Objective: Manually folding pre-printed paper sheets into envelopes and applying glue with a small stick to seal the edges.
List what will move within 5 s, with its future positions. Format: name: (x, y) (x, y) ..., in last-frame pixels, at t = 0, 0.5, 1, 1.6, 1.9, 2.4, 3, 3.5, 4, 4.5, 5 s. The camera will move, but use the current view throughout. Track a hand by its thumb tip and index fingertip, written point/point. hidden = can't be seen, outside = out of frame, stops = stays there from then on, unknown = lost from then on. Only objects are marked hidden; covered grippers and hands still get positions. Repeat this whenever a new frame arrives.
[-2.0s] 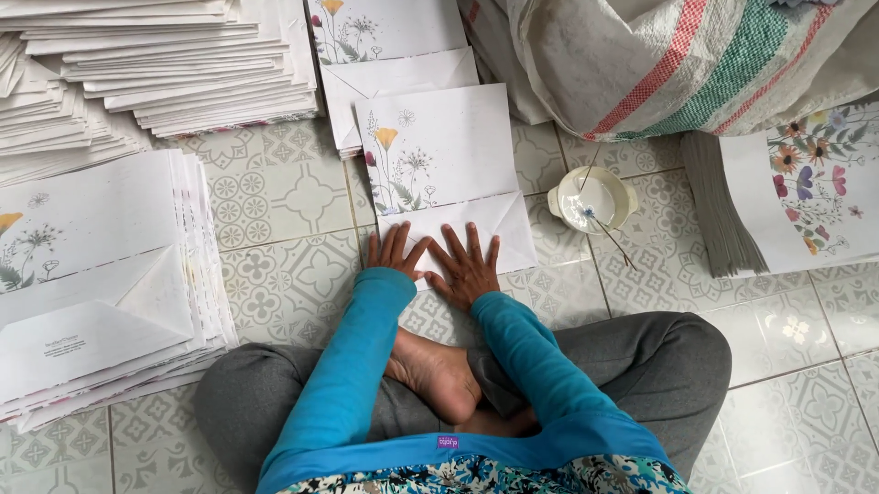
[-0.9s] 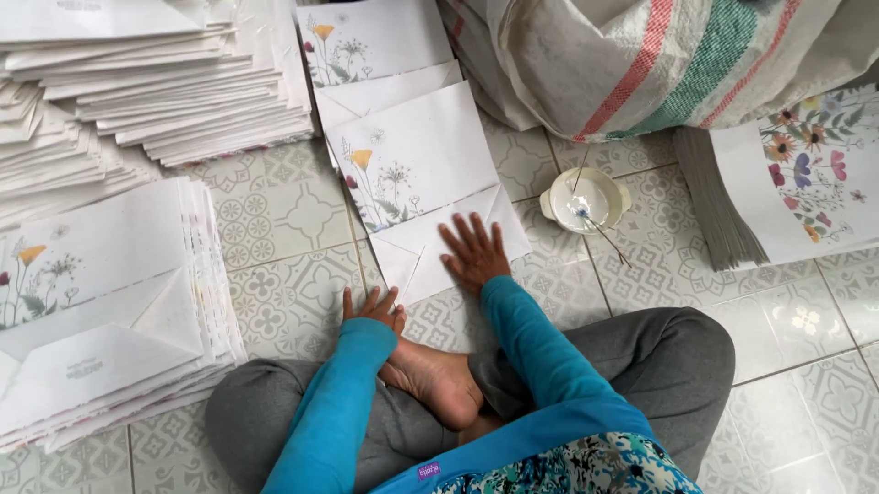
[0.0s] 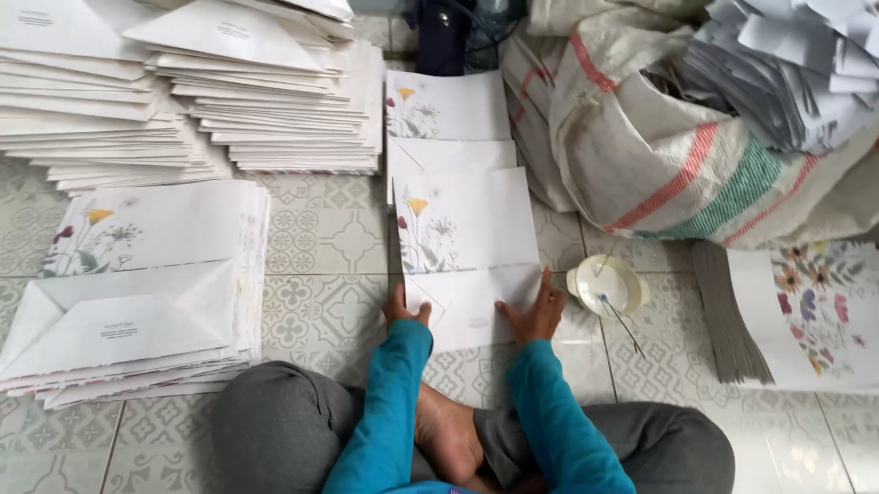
white floral paper bag: (468, 255) (476, 133) (446, 123) (443, 119) (443, 121) (445, 128) (459, 131) stops
white floral paper bag: (130, 279) (130, 279) (130, 279) (130, 279) (130, 279) (130, 279) (130, 279) (266, 179) (363, 219) (485, 271) (467, 276)
left hand: (425, 301)/(398, 281) (408, 204)/(394, 172) (425, 199)/(408, 160) (442, 181)/(430, 152) (439, 179)/(434, 158) (428, 173)/(411, 151) (371, 212)/(362, 171) (292, 260)/(299, 242) (451, 334)/(446, 341) (465, 344)/(445, 366) (468, 370)/(462, 341)
right hand: (497, 303)/(549, 268) (510, 228)/(532, 195) (480, 194)/(500, 152) (470, 178)/(480, 144) (456, 180)/(459, 154) (456, 189)/(462, 162) (465, 342)/(461, 319) (481, 389)/(485, 352) (525, 304)/(487, 277) (523, 324)/(565, 280) (516, 306)/(522, 272)

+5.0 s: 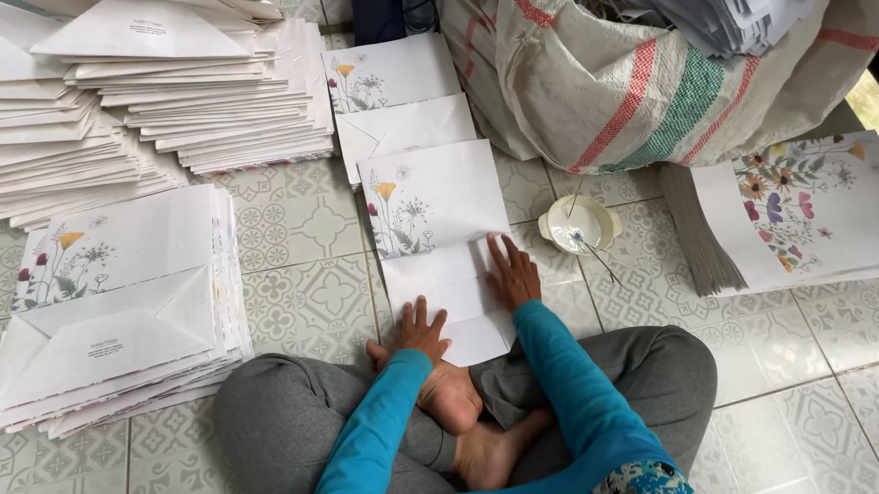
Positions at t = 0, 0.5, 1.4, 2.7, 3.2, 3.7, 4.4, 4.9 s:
white floral paper bag: (439, 250) (442, 237) (446, 234) (432, 245) (418, 243) stops
thin blue-tipped glue stick: (595, 255) (595, 255) (586, 240) (490, 228) (420, 239) (422, 229) (410, 244) (404, 258)
left hand: (449, 340)/(441, 313) (454, 285)/(439, 257) (451, 279)/(438, 256) (457, 279)/(446, 256) stops
right hand: (489, 271)/(489, 236) (533, 269)/(537, 260) (587, 240)/(586, 234) (503, 240)/(499, 231) (430, 247)/(424, 243) (439, 229)/(432, 225) (428, 247)/(418, 244) (417, 265)/(408, 264)

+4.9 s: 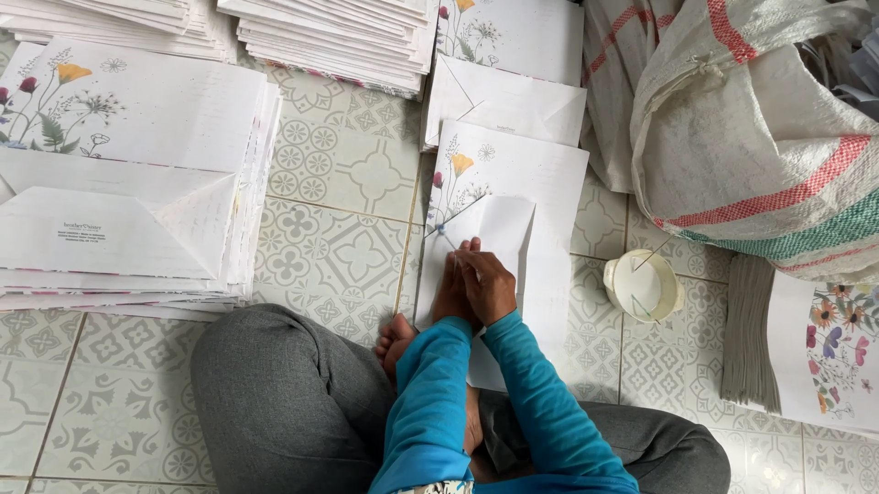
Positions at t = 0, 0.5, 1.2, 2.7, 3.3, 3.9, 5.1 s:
thin blue-tipped glue stick: (453, 246) (526, 209) (566, 223) (575, 246) (564, 235) (575, 246) (659, 304)
left hand: (494, 292)/(488, 260) (496, 284)/(491, 257) (500, 284)/(504, 256) (528, 288)/(526, 255) stops
right hand: (465, 260)/(457, 255) (550, 223)/(544, 214) (583, 226)/(578, 224) (592, 252)/(591, 246) (574, 243)/(571, 236) (589, 254)/(583, 247) (673, 306)/(668, 302)

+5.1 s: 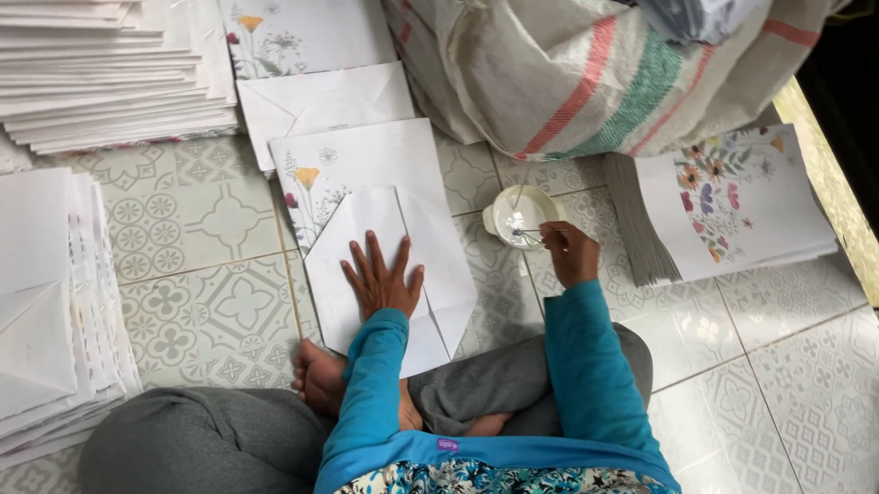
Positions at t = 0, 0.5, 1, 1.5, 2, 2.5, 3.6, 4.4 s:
thin blue-tipped glue stick: (536, 232) (537, 242) (530, 269) (482, 296) (474, 308) (487, 287) (470, 318) (466, 295)
left hand: (421, 270)/(406, 238) (424, 296)/(424, 262) (423, 288)/(421, 260) (434, 300)/(424, 264) (434, 301)/(424, 263) unknown
right hand: (547, 229)/(543, 226) (543, 245)/(541, 243) (547, 264)/(543, 261) (492, 287)/(491, 291) (488, 299)/(485, 299) (501, 280)/(497, 282) (481, 308)/(479, 310) (495, 289)/(490, 286)

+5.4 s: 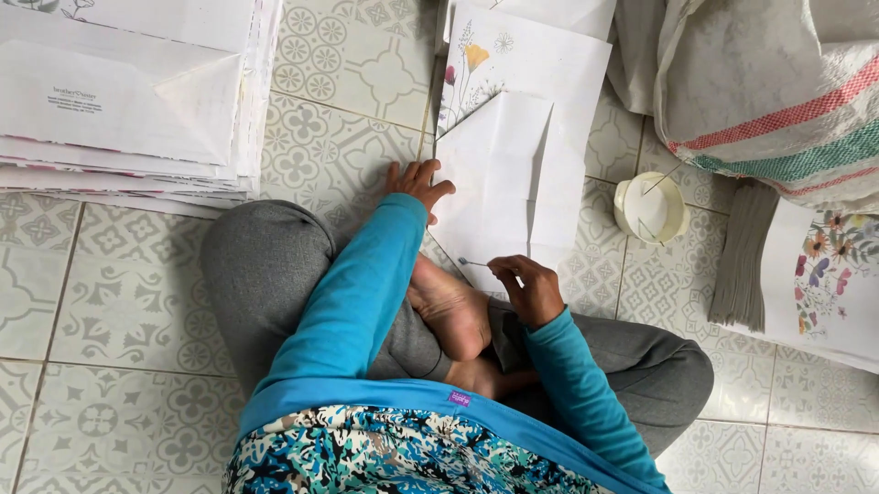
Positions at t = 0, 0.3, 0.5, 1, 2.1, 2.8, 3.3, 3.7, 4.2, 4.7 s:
thin blue-tipped glue stick: (482, 265) (461, 243) (453, 231) (495, 282) (505, 283) (547, 291) (516, 286) (539, 286) stops
left hand: (432, 219)/(446, 190) (433, 220)/(446, 191) (433, 216)/(444, 191) (433, 214)/(448, 190) (478, 239)/(465, 191) stops
right hand: (498, 266)/(493, 265) (475, 242)/(470, 243) (466, 233)/(461, 231) (510, 283)/(503, 282) (521, 296)/(510, 289) (566, 306)/(556, 301) (533, 305)/(520, 299) (571, 297)/(558, 289) (563, 289)/(553, 284) (566, 283)/(557, 281)

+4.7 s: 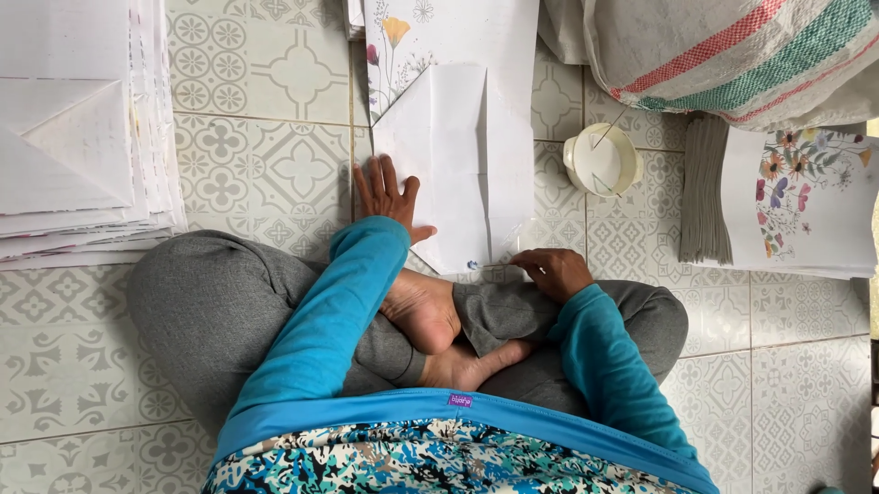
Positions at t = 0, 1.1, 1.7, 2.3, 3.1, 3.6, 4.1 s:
white floral paper bag: (452, 122) (450, 129) (461, 138) (452, 139) (447, 135) (440, 135) (450, 121)
thin blue-tipped glue stick: (496, 265) (605, 198) (608, 206) stops
left hand: (430, 230)/(406, 185) (430, 243)/(421, 182) (408, 170)/(396, 117) (395, 170)/(405, 144) (428, 177)/(428, 138) (424, 175)/(438, 142) (416, 170)/(426, 153)
right hand: (525, 261)/(516, 259) (619, 215)/(620, 206) (541, 220)/(546, 185) (519, 167)/(519, 117) (486, 174)/(470, 145) (521, 198)/(521, 190) (480, 243)/(480, 201)

